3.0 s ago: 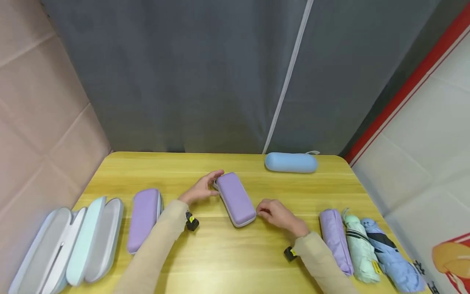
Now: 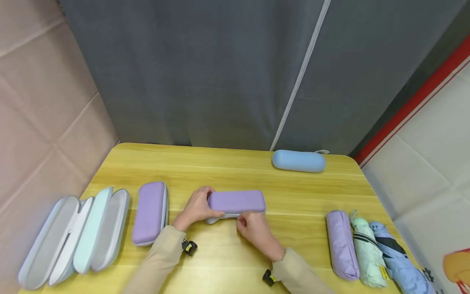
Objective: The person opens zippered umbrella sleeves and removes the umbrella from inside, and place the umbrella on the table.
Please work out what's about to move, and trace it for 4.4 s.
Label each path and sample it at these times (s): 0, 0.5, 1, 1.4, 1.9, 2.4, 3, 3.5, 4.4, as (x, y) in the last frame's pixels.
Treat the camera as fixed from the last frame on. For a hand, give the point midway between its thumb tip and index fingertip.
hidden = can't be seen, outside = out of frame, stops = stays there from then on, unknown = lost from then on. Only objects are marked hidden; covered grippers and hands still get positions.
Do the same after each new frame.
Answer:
purple zippered umbrella case: (236, 203) (237, 203) (235, 204) (238, 203) (238, 208) (235, 209) (231, 208) stops
left hand: (218, 206) (219, 207) (216, 206) (215, 195) (223, 186) (238, 192) (234, 195) (222, 198) (219, 198)
right hand: (239, 225) (232, 225) (252, 197) (257, 209) (249, 229) (245, 231) (246, 211) (235, 201) (246, 197)

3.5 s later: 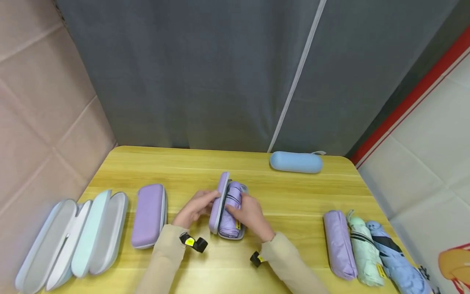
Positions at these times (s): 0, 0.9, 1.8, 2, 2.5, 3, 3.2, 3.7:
purple zippered umbrella case: (225, 207) (227, 209) (183, 213) (179, 214) (174, 214) stops
purple folded umbrella with dark stripes: (232, 211) (246, 206) (307, 232) (314, 234) (319, 236) stops
purple zippered umbrella case: (150, 216) (150, 216) (150, 216) (141, 215) stops
left hand: (220, 199) (217, 200) (179, 201) (174, 203) (169, 205) (186, 195) (207, 188) unknown
right hand: (233, 202) (244, 198) (306, 221) (313, 223) (319, 225) (319, 221) (315, 210) unknown

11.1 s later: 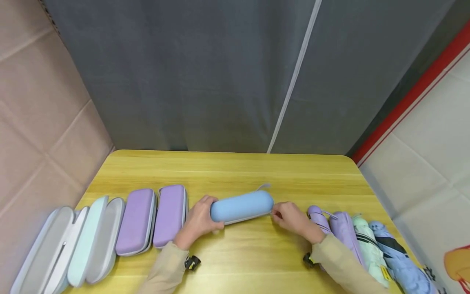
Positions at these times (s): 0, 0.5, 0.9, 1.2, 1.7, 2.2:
left hand: (220, 214) (222, 222) (228, 230) (231, 230) (238, 222) unknown
right hand: (275, 218) (261, 220) (253, 226) (251, 232) (258, 233) unknown

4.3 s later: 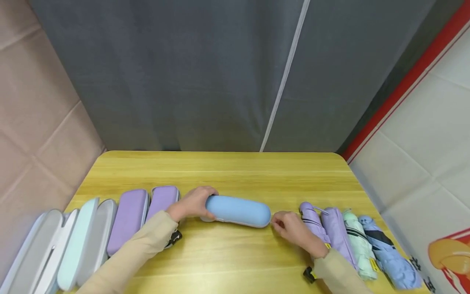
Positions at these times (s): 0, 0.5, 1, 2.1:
right hand: (273, 226) (263, 231) (241, 231) unknown

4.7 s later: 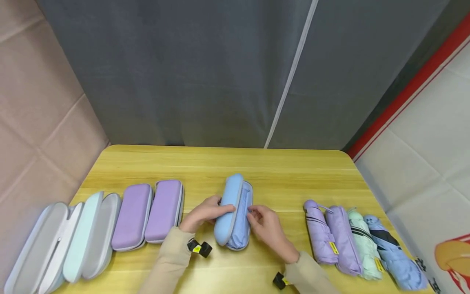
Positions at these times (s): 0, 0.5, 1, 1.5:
right hand: (248, 213) (239, 205) (238, 205) unknown

